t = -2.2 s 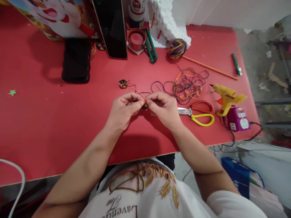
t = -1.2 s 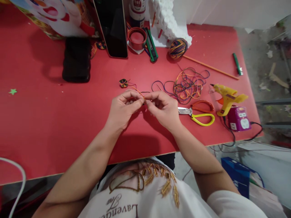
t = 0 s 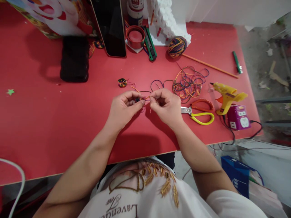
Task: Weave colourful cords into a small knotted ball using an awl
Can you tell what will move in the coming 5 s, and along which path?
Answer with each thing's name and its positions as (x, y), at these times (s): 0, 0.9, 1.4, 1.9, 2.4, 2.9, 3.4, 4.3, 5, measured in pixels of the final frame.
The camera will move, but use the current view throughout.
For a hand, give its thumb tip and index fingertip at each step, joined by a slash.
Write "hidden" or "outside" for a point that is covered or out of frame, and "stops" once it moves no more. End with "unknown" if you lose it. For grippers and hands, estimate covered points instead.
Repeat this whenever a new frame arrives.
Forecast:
small multicoloured knotted cord ball: (138, 100) (148, 109) (141, 101) (141, 102) (145, 102) (144, 106) (141, 106) (136, 110) (142, 111)
left hand: (148, 102)/(144, 99) (151, 106)/(149, 103) (141, 98)/(140, 93) (143, 98)/(141, 96) (145, 100)/(142, 99) (145, 98)/(147, 96) (145, 95)/(145, 95) (143, 95)/(145, 96) (146, 102)/(143, 105)
right hand: (151, 101)/(150, 101) (153, 94)/(154, 95) (142, 107)/(141, 99) (143, 101)/(142, 100) (147, 99)/(150, 101) (148, 100)/(150, 101) (149, 103)/(151, 104) (153, 109)/(156, 109) (152, 98)/(155, 100)

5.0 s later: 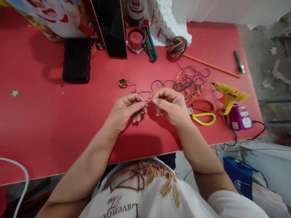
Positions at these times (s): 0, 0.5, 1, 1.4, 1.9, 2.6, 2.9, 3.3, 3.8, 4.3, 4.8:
small multicoloured knotted cord ball: (142, 112) (144, 114) (147, 114) (147, 115) (143, 109) (143, 111) (149, 113) (144, 98) (143, 104) (141, 106) (142, 108)
left hand: (147, 103)/(143, 106) (150, 105)/(145, 109) (151, 112)/(148, 112) (153, 108)/(148, 110) (145, 101)/(144, 105) (147, 101)/(144, 106) (152, 110)/(150, 108) (146, 100)/(138, 96) (145, 100)/(143, 93) (141, 96)/(140, 95) (141, 96)/(140, 96)
right hand: (152, 99)/(155, 101) (154, 98)/(157, 101) (143, 106)/(146, 104) (150, 96)/(153, 99) (146, 99)/(150, 103) (148, 98)/(153, 105) (150, 95)/(154, 104) (141, 105)/(145, 95) (143, 103)/(146, 103) (143, 111)/(146, 109) (140, 110)/(143, 112)

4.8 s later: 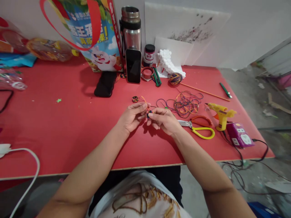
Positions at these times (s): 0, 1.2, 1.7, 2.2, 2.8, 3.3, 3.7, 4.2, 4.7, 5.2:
small multicoloured knotted cord ball: (149, 114) (148, 110) (150, 126) (154, 131) (156, 107) (155, 108) (155, 107) (155, 110) (153, 113) (148, 112)
left hand: (150, 105)/(148, 105) (146, 102)/(152, 105) (147, 120)/(158, 111) (141, 108)/(144, 100) (154, 106)/(152, 105) (155, 109)/(152, 111) (156, 109)/(152, 108) (157, 111)/(152, 110) (155, 112)/(152, 109) (147, 110)/(149, 108)
right hand: (148, 114)/(150, 118) (159, 101)/(157, 106) (156, 107)/(153, 109) (153, 136)/(151, 131) (154, 110)/(155, 113) (156, 110)/(157, 110) (155, 111)/(157, 110) (153, 113)/(157, 113) (158, 110)/(158, 110) (153, 112)/(156, 111)

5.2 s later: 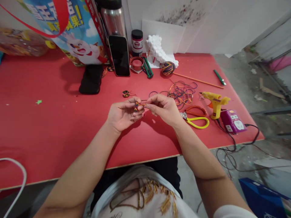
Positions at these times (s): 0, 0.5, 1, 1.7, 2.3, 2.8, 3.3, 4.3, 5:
small multicoloured knotted cord ball: (138, 106) (140, 109) (143, 109) (141, 106) (140, 104) (143, 106) (143, 104) (141, 105) (144, 101)
left hand: (137, 105)/(139, 102) (139, 111)/(141, 103) (146, 111)/(144, 108) (143, 101)/(141, 103) (140, 99)/(139, 102) (142, 101)/(140, 102) (144, 101)/(142, 100) (141, 100)/(140, 102) (144, 101)/(142, 101)
right hand: (144, 106)/(147, 105) (145, 106)/(147, 105) (147, 102)/(149, 103) (146, 102)/(149, 104) (144, 105)/(146, 106) (145, 103)/(147, 105) (146, 103)/(146, 104) (140, 109)/(138, 102) (143, 104)/(147, 105)

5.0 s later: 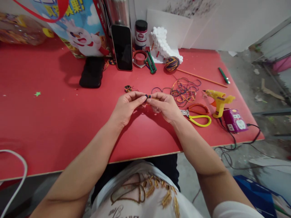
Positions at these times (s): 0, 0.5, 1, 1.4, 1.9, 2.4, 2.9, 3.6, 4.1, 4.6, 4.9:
left hand: (148, 97)/(146, 96) (146, 95)/(143, 94) (149, 96)/(148, 97) (145, 93)/(147, 98) (146, 94)/(146, 101) (146, 94)/(146, 100) (148, 96)/(146, 101) (145, 97)/(144, 97) (144, 94)/(142, 92) (146, 96)/(147, 91) (144, 95)/(145, 89)
right hand: (147, 99)/(150, 101) (147, 99)/(147, 98) (147, 97)/(151, 100) (150, 94)/(151, 99) (152, 92)/(154, 98) (152, 92)/(153, 96) (148, 99)/(149, 100) (149, 99)/(148, 101) (155, 92)/(153, 101) (148, 97)/(151, 98) (152, 96)/(155, 97)

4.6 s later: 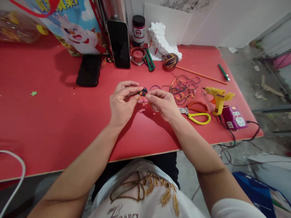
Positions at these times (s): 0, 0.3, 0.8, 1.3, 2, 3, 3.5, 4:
small multicoloured knotted cord ball: (143, 92) (146, 92) (143, 94) (142, 94) (145, 98) (145, 95) (145, 97) (142, 96)
left hand: (144, 94)/(145, 89) (142, 93)/(143, 87) (144, 94)/(142, 87) (143, 97)/(141, 91) (148, 101)/(147, 89) (147, 97)/(144, 93) (146, 94)/(142, 95) (140, 87)/(143, 94)
right hand: (145, 95)/(149, 96) (150, 94)/(153, 95) (152, 91)/(155, 85) (144, 99)/(144, 92) (146, 93)/(151, 100) (146, 95)/(148, 96) (150, 88)/(149, 96) (145, 97)/(147, 94)

